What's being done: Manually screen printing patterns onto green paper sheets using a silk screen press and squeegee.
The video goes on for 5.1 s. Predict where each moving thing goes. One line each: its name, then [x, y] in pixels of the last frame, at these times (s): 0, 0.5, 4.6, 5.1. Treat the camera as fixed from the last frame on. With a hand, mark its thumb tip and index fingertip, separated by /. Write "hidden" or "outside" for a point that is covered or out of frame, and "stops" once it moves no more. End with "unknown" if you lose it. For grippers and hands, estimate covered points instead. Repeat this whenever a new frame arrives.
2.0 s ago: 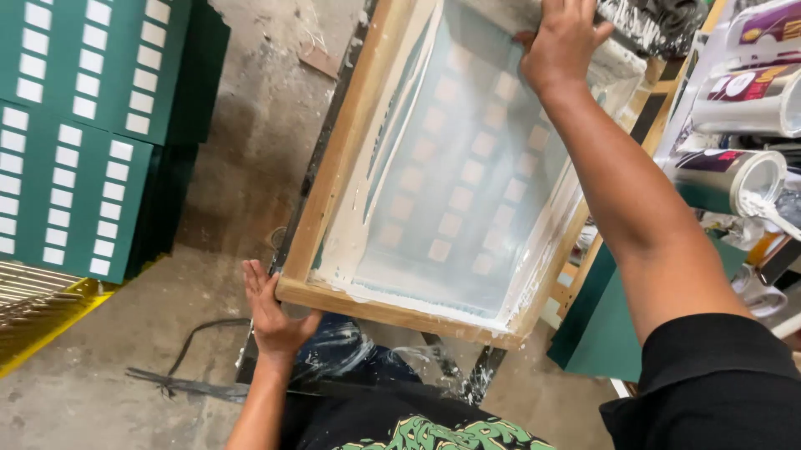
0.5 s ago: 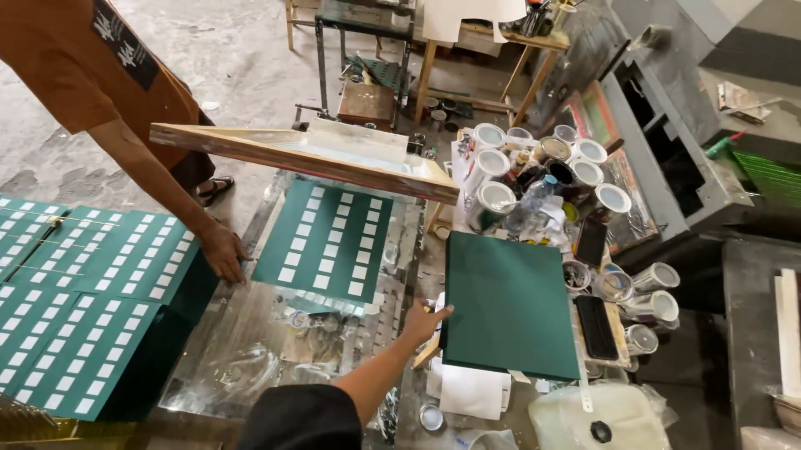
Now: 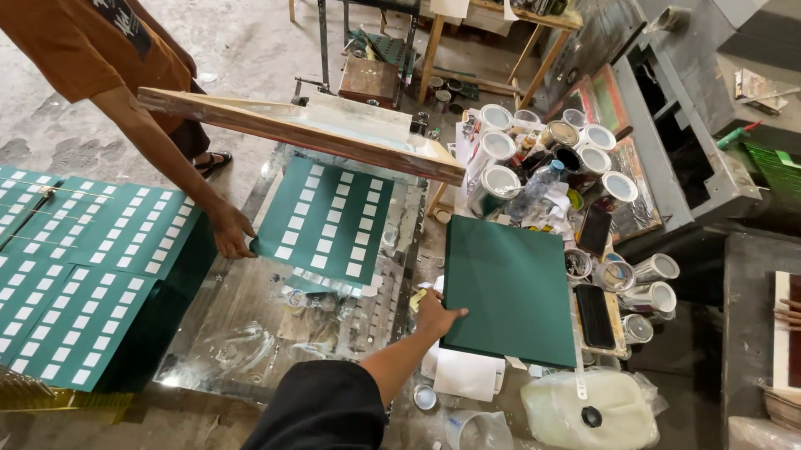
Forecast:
wooden silk screen frame: [304, 131] [304, 131] [330, 174] [334, 165]
ink-covered squeegee: [358, 121] [358, 121] [374, 128] [386, 126]
green paper sheet: [507, 292] [495, 289] [465, 239] hidden
left hand: [461, 310]/[442, 300] [451, 312]/[445, 315] [267, 273]/[233, 239] [265, 268]/[245, 243]

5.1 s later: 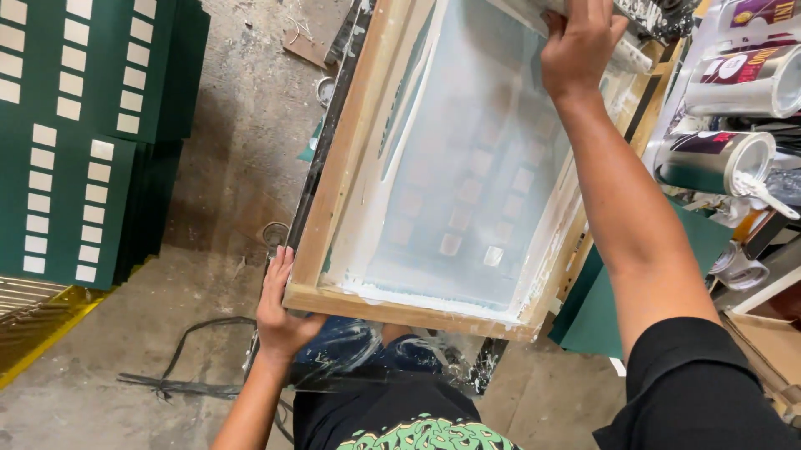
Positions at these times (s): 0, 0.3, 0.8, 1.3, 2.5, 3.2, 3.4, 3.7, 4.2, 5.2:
wooden silk screen frame: [469, 156] [466, 156] [468, 207] [444, 231] [472, 152] [624, 447] [599, 304] [504, 277] stops
ink-covered squeegee: [582, 27] [527, 138] [460, 272] [445, 298] hidden [612, 95] stops
green paper sheet: hidden hidden [634, 319] [634, 319] [634, 319] [634, 319] [634, 319] [617, 314] [599, 286] [371, 231]
left hand: [327, 297]/[292, 260] [324, 293]/[290, 256] [333, 287]/[296, 258] [336, 277]/[286, 253] [319, 290]/[275, 271] [406, 432]/[272, 421] [423, 331]/[337, 298] [547, 281]/[520, 271] [511, 269]/[507, 261] [302, 221]/[304, 200]

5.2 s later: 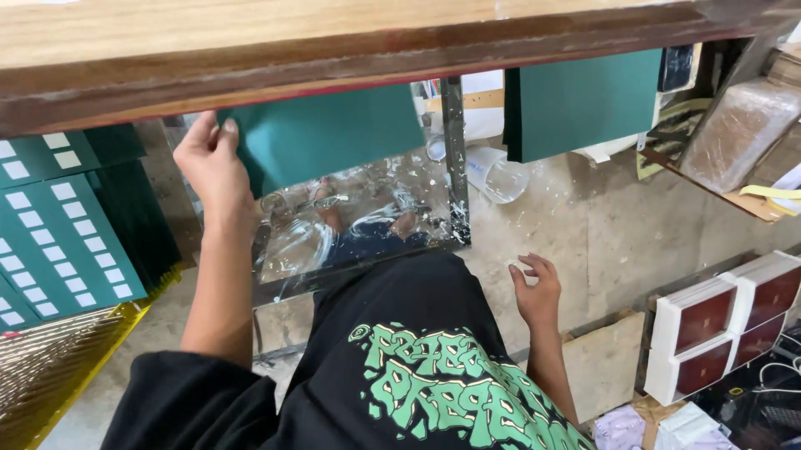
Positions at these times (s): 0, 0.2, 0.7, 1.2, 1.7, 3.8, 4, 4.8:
wooden silk screen frame: [388, 53] [388, 53] [388, 53] [388, 53] [388, 53] [388, 53] [388, 53] [381, 5]
green paper sheet: [323, 131] [258, 107] [258, 107] [266, 82] [251, 119] [321, 109] [327, 108] [320, 106]
green paper sheet: hidden [418, 131] [576, 52] outside stops
left hand: [235, 129]/[226, 108] [326, 151]/[313, 135] [500, 94]/[485, 75] [383, 102]/[358, 34] [420, 126]/[414, 75] [420, 143]/[419, 62] [422, 143]/[427, 64] [149, 169]/[64, 188]
right hand: [513, 270]/[522, 260] [528, 264]/[535, 255] [563, 261]/[567, 254] [567, 262]/[571, 256] [531, 320]/[535, 316] unknown

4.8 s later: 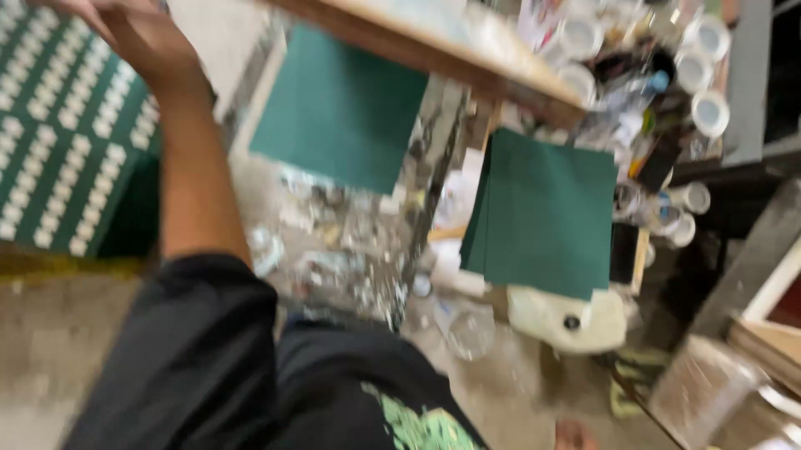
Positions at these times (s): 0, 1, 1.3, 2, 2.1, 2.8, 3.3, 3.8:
wooden silk screen frame: [419, 40] outside outside outside [347, 8] [357, 68] [369, 2] [361, 0]
ink-covered squeegee: hidden outside outside [375, 15] [369, 66] [372, 95] outside outside
left hand: [173, 72]/[91, 52] [247, 123]/[194, 62] [240, 125]/[194, 74] [249, 112]/[202, 66] [252, 108]/[205, 64] [266, 115]/[217, 76] [245, 109]/[200, 72] [243, 110]/[195, 72]

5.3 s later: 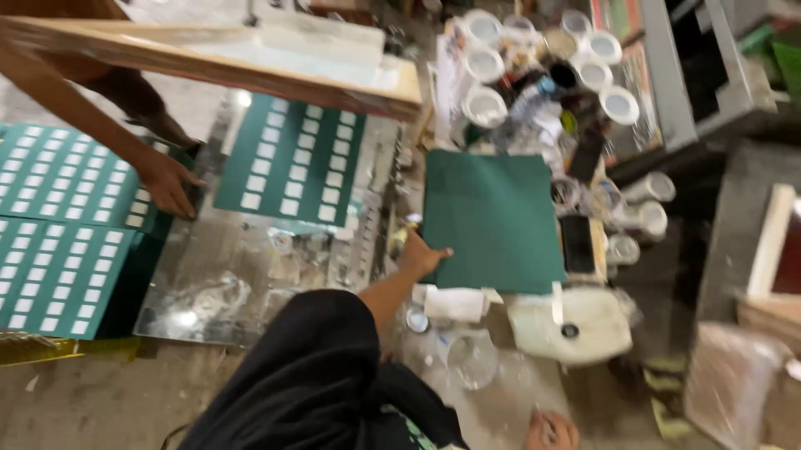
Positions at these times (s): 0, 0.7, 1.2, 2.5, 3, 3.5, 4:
wooden silk screen frame: [238, 60] [238, 60] [238, 60] [238, 60] [242, 69] [246, 78] [232, 51]
ink-covered squeegee: [319, 40] hidden hidden hidden hidden hidden [306, 31]
green paper sheet: [493, 222] [383, 194] [245, 141] [234, 121] [219, 97] [219, 97] hidden
left hand: [447, 251]/[404, 226] [326, 224]/[321, 224] [229, 167]/[222, 167] [339, 198]/[344, 151] [305, 177]/[270, 127] [140, 128]/[70, 97] [202, 199]/[161, 172]
right hand: [534, 411]/[540, 413] [396, 318]/[402, 317] [390, 314]/[397, 315] [401, 421]/[410, 422] [441, 394]/[449, 390] [449, 104]/[446, 97] [318, 54]/[316, 32]

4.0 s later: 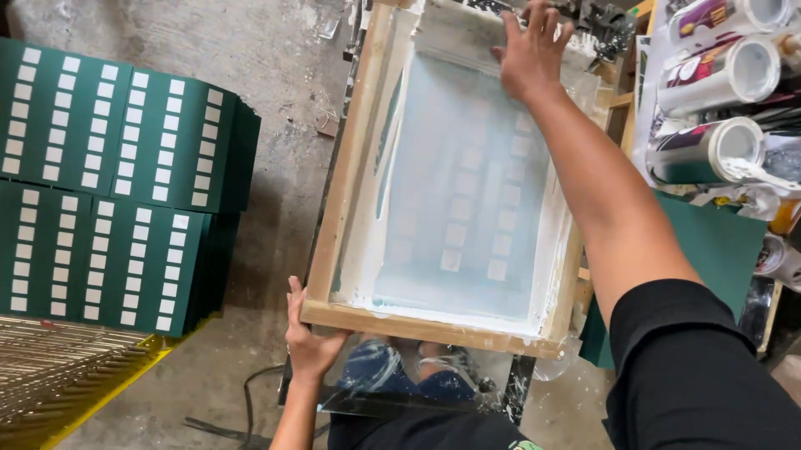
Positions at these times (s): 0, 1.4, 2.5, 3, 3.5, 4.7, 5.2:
wooden silk screen frame: [461, 181] [447, 250] [444, 160] [441, 153] [520, 276] stops
ink-covered squeegee: [507, 41] [456, 321] hidden [492, 38] [490, 96] stops
green paper sheet: hidden hidden hidden hidden hidden [402, 183] [408, 220]
left hand: [355, 323]/[301, 287] [362, 299]/[308, 278] [344, 301]/[299, 286] [344, 308]/[297, 287] [357, 370]/[265, 345] [324, 223]/[298, 226] [337, 233]/[330, 232]
right hand: [495, 55]/[504, 17] [445, 292]/[441, 275] unknown

